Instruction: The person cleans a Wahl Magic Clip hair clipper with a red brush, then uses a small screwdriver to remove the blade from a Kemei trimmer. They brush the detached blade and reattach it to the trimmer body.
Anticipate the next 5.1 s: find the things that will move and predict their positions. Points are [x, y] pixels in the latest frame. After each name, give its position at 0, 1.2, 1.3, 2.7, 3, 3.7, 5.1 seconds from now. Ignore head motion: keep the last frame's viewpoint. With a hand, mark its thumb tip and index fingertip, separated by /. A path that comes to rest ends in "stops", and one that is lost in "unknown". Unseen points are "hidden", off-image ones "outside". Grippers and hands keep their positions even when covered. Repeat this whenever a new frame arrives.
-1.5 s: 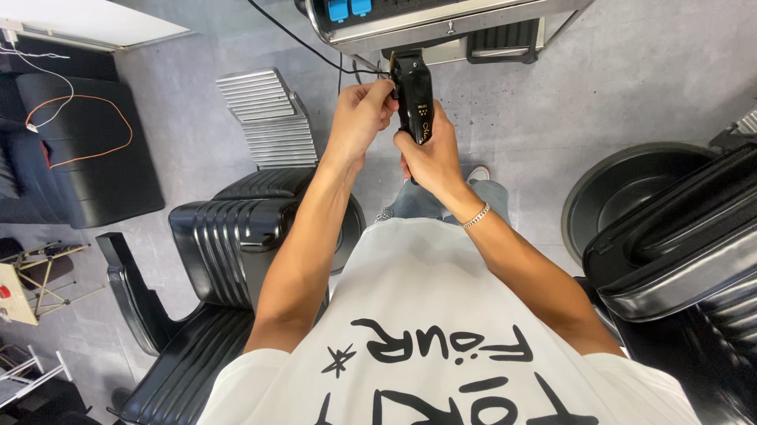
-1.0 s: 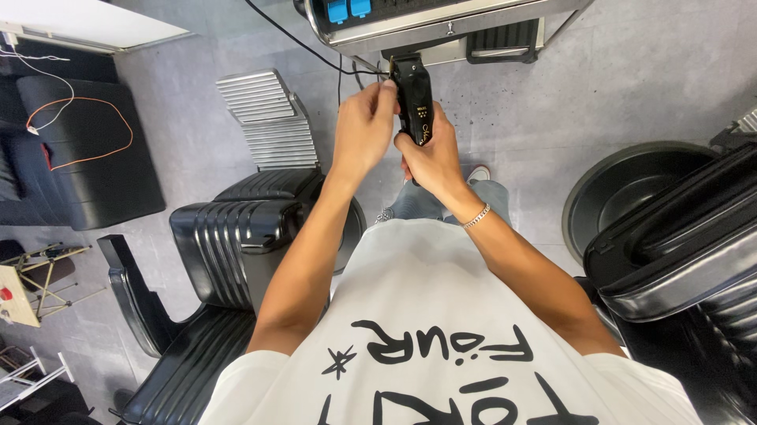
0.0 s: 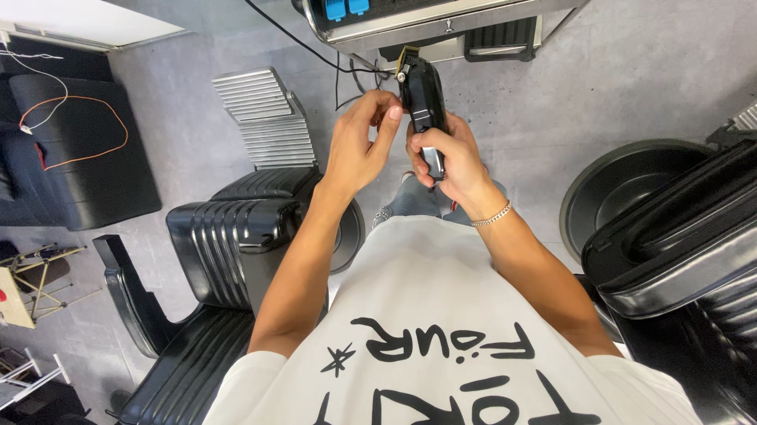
black Wahl Magic Clip hair clipper: [425, 109] [459, 127] [447, 128] [405, 127] [393, 130] [372, 73] [392, 149]
left hand: [398, 108]/[395, 108] [434, 150]/[425, 134] [427, 146]/[416, 129] [404, 127]/[408, 123] [398, 127]/[378, 121] [384, 88]/[351, 79] [399, 169]/[358, 152]
right hand: [417, 135]/[412, 131] [462, 167]/[437, 153] [440, 169]/[423, 141] [409, 181]/[428, 108] outside outside [456, 121]/[481, 128]

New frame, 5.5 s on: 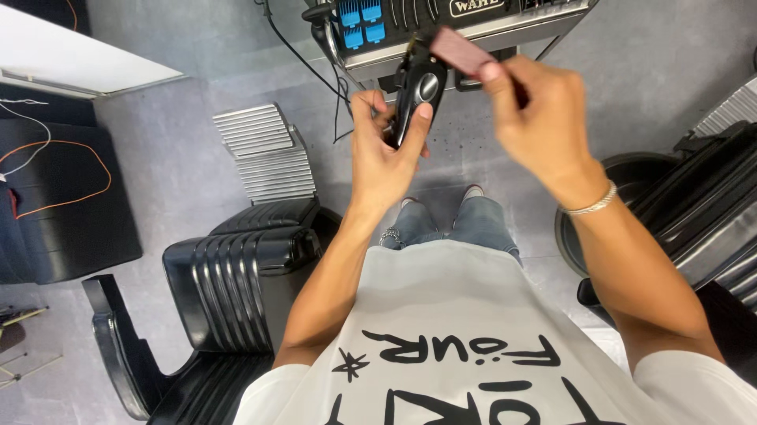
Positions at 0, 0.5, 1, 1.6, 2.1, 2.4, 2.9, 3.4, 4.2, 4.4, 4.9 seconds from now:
black Wahl Magic Clip hair clipper: [418, 94] [425, 97] [430, 86] [422, 104] [433, 101] [433, 99] [439, 99] [424, 80] [429, 60] [430, 80] [437, 70]
red cleaning brush: [479, 65] [466, 67] [476, 66] [546, 69] [521, 85] [527, 66] [502, 67] [492, 61] [471, 47] [465, 43] [445, 123]
left hand: [426, 111]/[386, 109] [418, 86]/[405, 97] [424, 77]/[413, 91] [422, 105]/[433, 66] [420, 66]/[440, 63] [423, 64]/[438, 61] [414, 52]/[455, 27] [407, 80]/[425, 4] [451, 101]/[413, 53] [383, 64]/[442, 78] [349, 63]/[451, 65]
right hand: [492, 64]/[503, 86] [485, 82]/[473, 102] [479, 90]/[463, 112] [556, 71]/[539, 106] [527, 102]/[552, 105] [521, 95]/[541, 92] [526, 53]/[531, 56] [514, 52]/[529, 48] [506, 27]/[513, 25] [502, 28]/[504, 32] [479, 87]/[493, 95]

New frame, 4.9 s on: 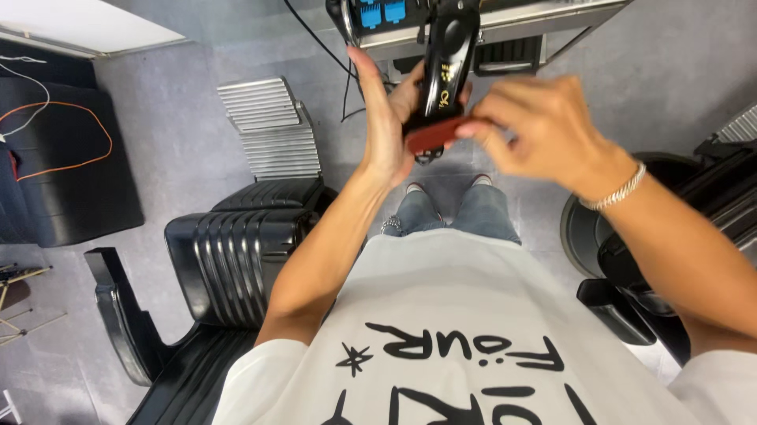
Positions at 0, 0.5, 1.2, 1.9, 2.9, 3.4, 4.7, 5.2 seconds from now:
black Wahl Magic Clip hair clipper: [445, 73] [446, 75] [439, 80] [434, 73] [430, 78] [415, 71] [422, 91] [435, 111]
red cleaning brush: [450, 131] [464, 138] [519, 2] [485, 4] [483, 34] [498, 61] [509, 62] [471, 94]
left hand: [348, 62]/[461, 66] [347, 48]/[460, 66] [360, 87]/[437, 52] [369, 88]/[415, 42] [376, 64]/[438, 46] [371, 42]/[433, 16] [366, 55]/[463, 65] [394, 65]/[462, 84]
right hand: [490, 95]/[504, 104] [503, 87]/[516, 102] [512, 57]/[537, 64] outside/[531, 8] [504, 45]/[508, 81] [500, 77]/[492, 105] [530, 65]/[523, 101] [505, 76]/[513, 101]

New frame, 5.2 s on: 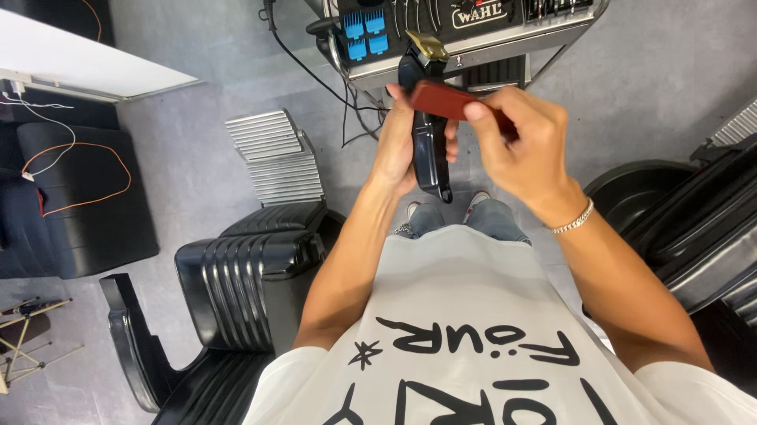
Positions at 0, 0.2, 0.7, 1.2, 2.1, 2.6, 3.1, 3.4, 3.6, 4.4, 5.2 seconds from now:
black Wahl Magic Clip hair clipper: [428, 124] [426, 117] [425, 121] [427, 126] [447, 100] [435, 89] [416, 99] [458, 105] [475, 101] [466, 117] [467, 122]
red cleaning brush: [459, 106] [514, 58] [479, 104] [519, 57] [582, 25] [537, 44] [542, 46] [520, 58] [523, 55] [529, 61] [525, 65]
left hand: [387, 85]/[452, 99] [388, 82]/[451, 97] [380, 85]/[450, 104] [385, 108]/[454, 111] [464, 130]/[444, 99] [464, 121]/[433, 77] [446, 120]/[415, 80] [454, 111]/[459, 78] [458, 118]/[466, 85] [434, 132]/[453, 129] [429, 130]/[433, 141]
right hand: [488, 88]/[499, 111] [513, 66]/[514, 96] [501, 92]/[510, 110] [521, 62]/[526, 97] [598, 25]/[582, 79] [555, 34]/[570, 59] [550, 48]/[560, 54] [490, 144]/[483, 99] [461, 143]/[481, 103] [464, 159]/[486, 112] [464, 166]/[483, 120]

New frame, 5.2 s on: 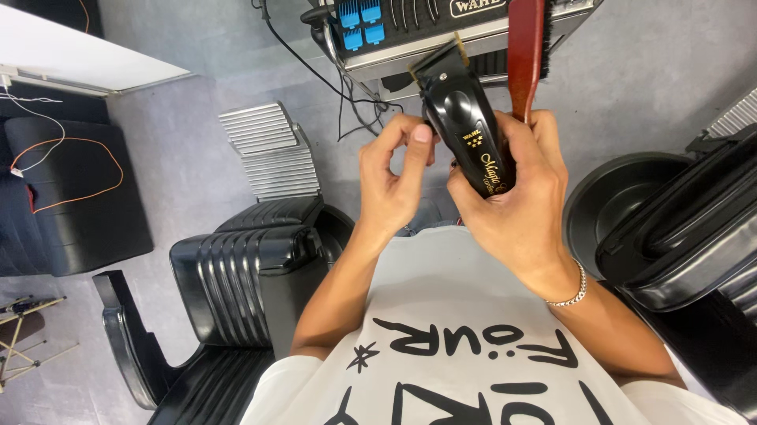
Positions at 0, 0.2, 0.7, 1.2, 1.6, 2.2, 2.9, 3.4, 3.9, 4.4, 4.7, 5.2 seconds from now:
black Wahl Magic Clip hair clipper: [466, 120] [460, 124] [455, 127] [457, 125] [457, 125] [449, 127] [431, 117] [430, 110] [422, 109] [420, 105] [415, 104] [411, 106]
red cleaning brush: [525, 61] [517, 69] [509, 73] [508, 74] [507, 76] [495, 82] [471, 95] [462, 84] [480, 78] [462, 72] [459, 67] [455, 79]
left hand: [426, 129]/[431, 140] [421, 120]/[427, 144] [415, 119]/[426, 153] [415, 118]/[424, 149] [410, 116]/[416, 147] [458, 143]/[464, 131] [428, 109]/[446, 117] [428, 102]/[444, 110] [427, 97]/[436, 106] [424, 97]/[433, 107] [420, 94]/[431, 107] [409, 92]/[427, 104]
right hand: [463, 165]/[482, 118] [458, 167]/[479, 118] [459, 168]/[474, 120] [460, 167]/[474, 122] [458, 166]/[475, 122] [444, 168]/[474, 121] [483, 118]/[473, 108] [477, 117]/[461, 119] [483, 108]/[470, 114] [475, 101]/[467, 110] [476, 97]/[470, 105] [466, 96]/[459, 105]

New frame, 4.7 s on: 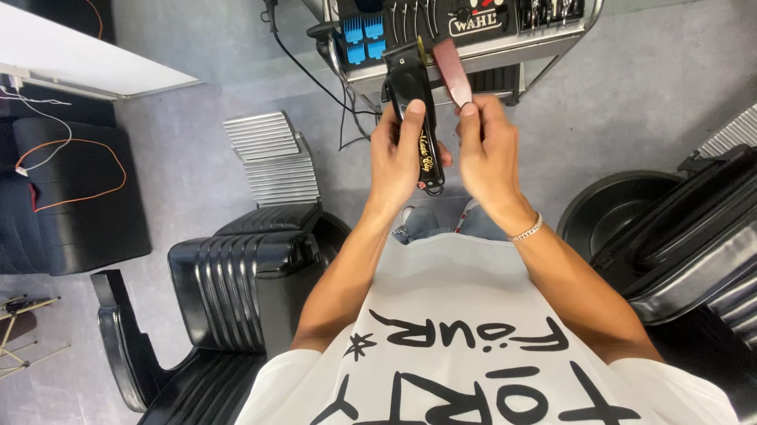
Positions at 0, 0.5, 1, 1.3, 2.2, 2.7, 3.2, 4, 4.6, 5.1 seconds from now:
black Wahl Magic Clip hair clipper: [413, 114] [410, 117] [424, 97] [428, 111] [422, 110] [418, 122] [474, 103] [515, 66] [493, 98] [492, 88]
red cleaning brush: [455, 83] [451, 94] [508, 70] [484, 62] [535, 19] [534, 56] [469, 57] [529, 26] [481, 48] [500, 34]
small red plastic tool: hidden [482, 7] [482, 7] [482, 7] [482, 7] [482, 7] [482, 7] [484, 9] [459, 8] [473, 53]
left hand: [418, 105]/[428, 118] [408, 103]/[425, 115] [439, 113]/[426, 112] [442, 125]/[419, 109] [400, 119]/[421, 78] [418, 136]/[422, 96] [479, 149]/[470, 107] [479, 3]/[477, 2] [455, 17]/[456, 12] [466, 70]/[472, 54]
right hand: [470, 110]/[465, 118] [462, 110]/[455, 118] [526, 81]/[513, 101] [522, 47]/[529, 57] [537, 39]/[546, 47] [541, 67]/[549, 75] [459, 109]/[461, 97] [495, 65]/[509, 65] [473, 102]/[483, 83] [487, 112]/[501, 69]

